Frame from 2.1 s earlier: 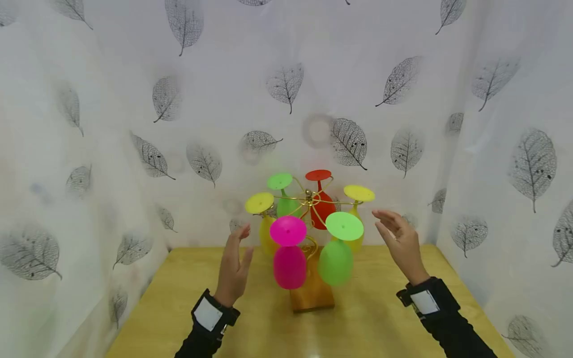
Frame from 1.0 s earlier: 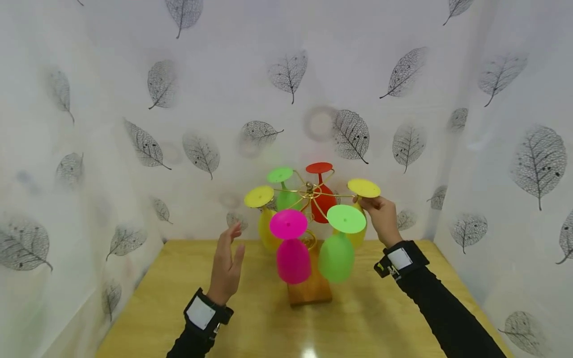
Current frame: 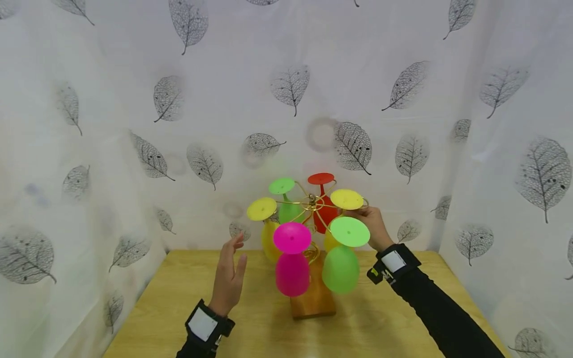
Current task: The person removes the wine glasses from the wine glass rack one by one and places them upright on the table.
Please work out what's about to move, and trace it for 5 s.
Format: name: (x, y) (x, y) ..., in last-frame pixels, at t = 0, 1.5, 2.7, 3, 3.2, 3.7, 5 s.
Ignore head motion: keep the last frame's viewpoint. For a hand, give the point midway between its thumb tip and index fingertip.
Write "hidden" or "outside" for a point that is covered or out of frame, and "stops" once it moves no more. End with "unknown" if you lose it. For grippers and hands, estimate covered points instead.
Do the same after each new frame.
yellow plastic wine glass: (338, 218) (382, 230) (365, 279) (347, 290) (336, 302) (327, 319) (317, 284)
left hand: (245, 244) (260, 234) (267, 248) (279, 255) (291, 266) (324, 298) (321, 295)
right hand: (342, 210) (383, 213) (364, 256) (344, 263) (331, 274) (316, 277) unknown

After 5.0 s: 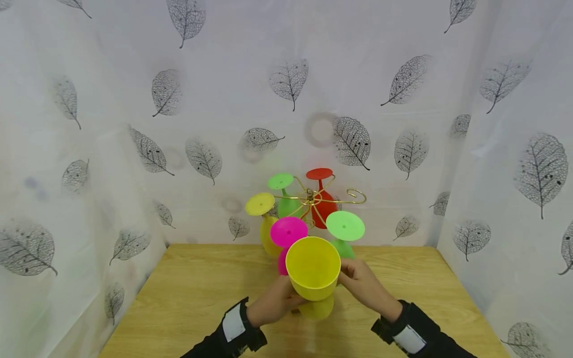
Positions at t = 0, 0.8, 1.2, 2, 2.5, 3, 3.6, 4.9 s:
yellow plastic wine glass: (314, 278) (319, 284) (319, 287) (309, 295) (274, 291) (227, 243) (236, 233) (241, 241)
left hand: (318, 289) (323, 295) (320, 286) (308, 281) (272, 279) (221, 234) (232, 222) (238, 234)

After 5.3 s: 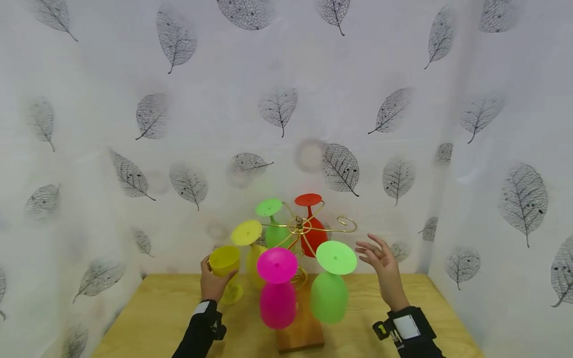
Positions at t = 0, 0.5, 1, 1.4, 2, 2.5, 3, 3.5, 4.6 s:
green plastic wine glass: (331, 283) (331, 283) (331, 283) (331, 283) (331, 281) (329, 279) (320, 278) (318, 277) (345, 273)
left hand: (223, 264) (223, 263) (218, 261) (244, 283) (248, 298) (250, 298) (257, 297) (311, 281) (329, 313)
right hand: (368, 244) (357, 238) (359, 242) (339, 264) (328, 268) (326, 268) (316, 265) (314, 258) (344, 256)

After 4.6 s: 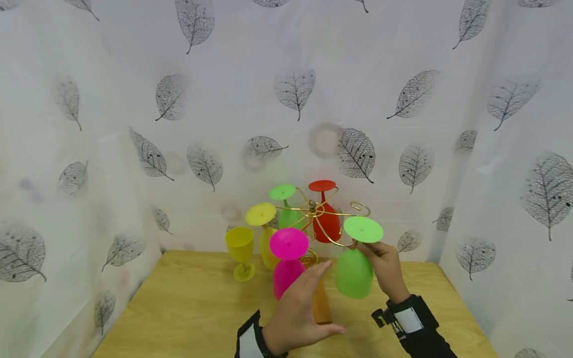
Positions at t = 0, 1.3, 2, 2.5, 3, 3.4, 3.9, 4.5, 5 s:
green plastic wine glass: (357, 259) (355, 303) (350, 309) (333, 299) (334, 306) (335, 307) (340, 307) (373, 271) (377, 255)
left hand: (340, 296) (351, 325) (355, 326) (337, 290) (338, 288) (338, 290) (338, 288) (325, 297) (321, 305)
right hand: (356, 243) (352, 276) unknown

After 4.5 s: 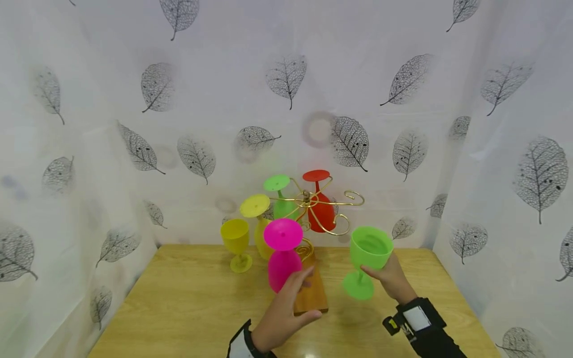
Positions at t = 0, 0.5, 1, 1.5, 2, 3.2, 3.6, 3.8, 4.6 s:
green plastic wine glass: (367, 260) (371, 244) (371, 245) (374, 244) stops
left hand: (320, 287) (316, 295) (313, 297) (312, 298) (314, 299) (307, 294) (287, 252) (285, 246) (283, 235)
right hand: (362, 254) (367, 235) (367, 235) (371, 236) (378, 236) (348, 248) (345, 252) (346, 252) (350, 253)

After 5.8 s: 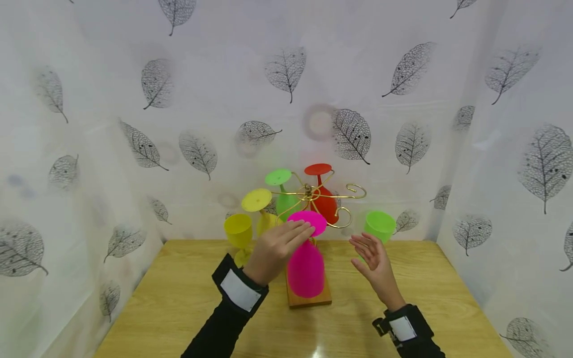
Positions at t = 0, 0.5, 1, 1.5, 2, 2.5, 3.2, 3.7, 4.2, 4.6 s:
pink plastic wine glass: (306, 257) (313, 281) (327, 310) (331, 321) (323, 286) (327, 282) (330, 283) (318, 290) (304, 293) (263, 278)
left hand: (309, 235) (311, 256) (321, 269) (314, 277) (310, 290) (314, 292) (318, 281) (315, 275) (311, 282) (267, 269)
right hand: (357, 246) (356, 247) (357, 248) (343, 263) (343, 263) (347, 262) (324, 278) (313, 280) (306, 281) (329, 279)

